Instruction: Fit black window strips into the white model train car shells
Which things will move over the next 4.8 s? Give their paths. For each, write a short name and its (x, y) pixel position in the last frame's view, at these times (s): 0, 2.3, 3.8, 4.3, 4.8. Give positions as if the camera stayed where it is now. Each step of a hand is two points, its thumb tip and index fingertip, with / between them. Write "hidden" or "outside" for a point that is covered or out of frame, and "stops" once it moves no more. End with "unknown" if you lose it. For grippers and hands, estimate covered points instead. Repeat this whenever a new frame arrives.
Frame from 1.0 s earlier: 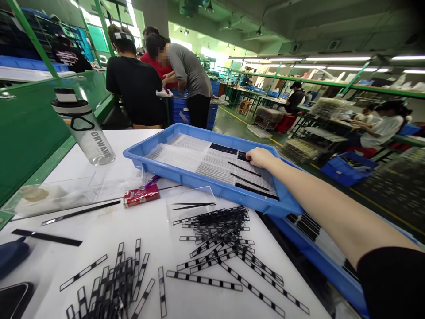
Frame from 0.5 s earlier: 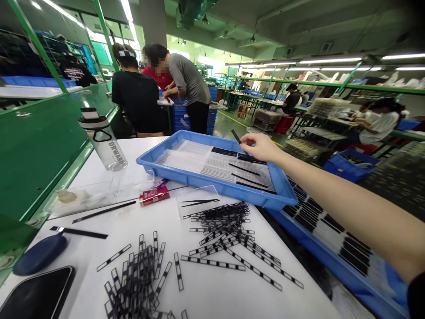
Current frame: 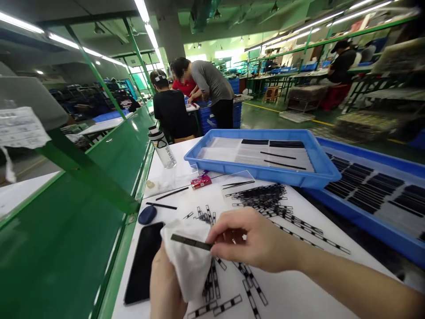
white wiping cloth: (188, 257) hidden (104, 276) (208, 247) (218, 252)
glossy black window strip: (196, 243) (234, 248) (221, 280) (230, 254) (225, 242)
right hand: (211, 259)/(208, 249) (232, 237)/(237, 231) (218, 284)/(214, 284) (228, 246)/(224, 247) (224, 241)/(217, 240)

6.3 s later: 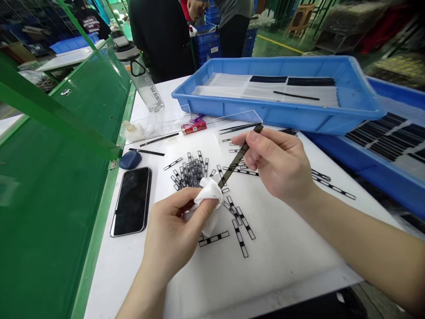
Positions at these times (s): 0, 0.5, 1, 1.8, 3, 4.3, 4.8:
white wiping cloth: (209, 197) (208, 199) (204, 199) (176, 193) (172, 196) (157, 188) (170, 194)
glossy black window strip: (238, 159) (241, 155) (240, 153) (240, 145) (231, 160) (215, 161) (216, 159)
left hand: (213, 197)/(218, 206) (211, 198)/(215, 205) (207, 196)/(211, 205) (170, 173)/(173, 173) (190, 193)/(185, 182) (160, 183)/(148, 177) unknown
right hand: (246, 134)/(243, 158) (250, 128)/(247, 147) (253, 125)/(257, 155) (267, 109)/(255, 125) (266, 135)/(258, 141) (310, 103)/(247, 145) (299, 123)/(248, 147)

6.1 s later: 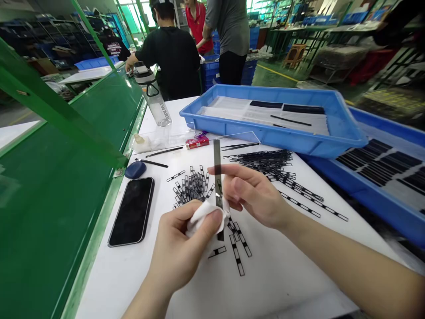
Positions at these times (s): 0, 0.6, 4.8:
white wiping cloth: (209, 215) (215, 224) (203, 210)
glossy black window strip: (218, 189) (235, 178) (296, 125)
left hand: (219, 208)/(212, 235) (231, 215)/(215, 243) (191, 197)/(199, 208)
right hand: (227, 183)/(210, 176) (238, 163)/(235, 178) (226, 202)/(222, 195)

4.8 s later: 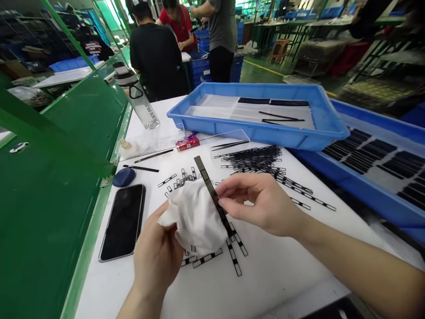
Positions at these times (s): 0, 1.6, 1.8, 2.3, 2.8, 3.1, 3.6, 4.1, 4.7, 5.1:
white wiping cloth: (195, 217) (181, 219) (175, 217) (166, 216) (154, 216) (203, 231) (222, 239) (223, 239) (230, 240) (232, 242)
glossy black window strip: (214, 197) (202, 219) (202, 223) (206, 232) (207, 197) (207, 210) (224, 228) (230, 222) (243, 196) (250, 190)
left hand: (182, 204)/(191, 214) (181, 219)/(178, 211) (177, 216)/(170, 213) (168, 209)/(158, 213) (160, 206)/(159, 212) (210, 217)/(201, 233) (238, 228)/(231, 239) (234, 236)/(235, 236) (236, 243)/(238, 244) (234, 240)/(241, 243)
right hand: (218, 207)/(213, 200) (205, 239)/(206, 227) (204, 246)/(206, 231) (205, 247)/(205, 236) (211, 225)/(213, 215) (206, 243)/(212, 235) (224, 199)/(211, 198) (232, 193)/(225, 196) (256, 161)/(243, 168) (270, 147)/(251, 155)

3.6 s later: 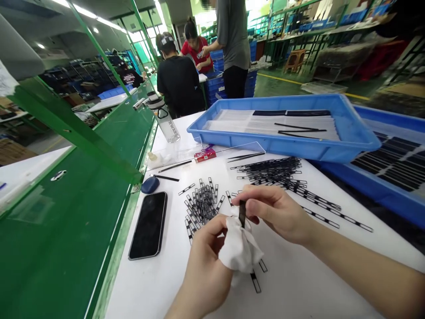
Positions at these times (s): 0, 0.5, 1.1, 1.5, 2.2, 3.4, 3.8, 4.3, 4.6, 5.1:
white wiping cloth: (240, 245) (241, 247) (248, 248) (250, 251) (248, 252) hidden (223, 221) (220, 215) (215, 217) (212, 243)
glossy black window strip: (242, 235) (247, 230) (260, 206) (267, 200) (271, 195) (263, 180) (264, 180) (266, 174) (269, 169) (275, 172)
left hand: (256, 236)/(249, 246) (251, 244)/(252, 244) (254, 252)/(257, 253) (252, 249)/(259, 252) (250, 247)/(256, 252) unknown
right hand: (241, 206)/(229, 206) (249, 201)/(242, 204) (271, 172)/(259, 179) (284, 160)/(267, 167) (292, 154)/(275, 162) (299, 146)/(284, 148) (300, 142)/(287, 143) (303, 136)/(291, 142) (306, 135)/(293, 139) (301, 131)/(296, 138)

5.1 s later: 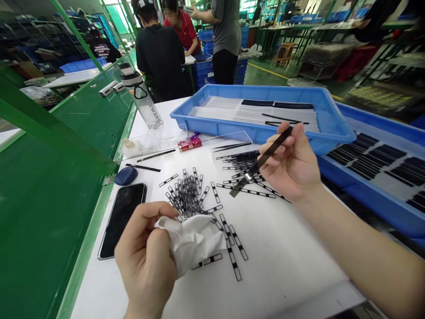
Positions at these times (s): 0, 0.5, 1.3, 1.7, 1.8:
white wiping cloth: (191, 241) (226, 246) (242, 250) (238, 247) (230, 239)
glossy black window strip: (261, 162) (233, 254) (234, 230) (244, 191) (250, 182)
left hand: (166, 233)/(175, 222) (221, 220)/(207, 221) (239, 234)/(214, 223) (231, 225)/(213, 220) (219, 213)/(208, 216)
right hand: (290, 119)/(284, 126) (244, 192)/(231, 197) (238, 184)/(227, 190) (271, 142)/(248, 155) (297, 121)/(267, 140)

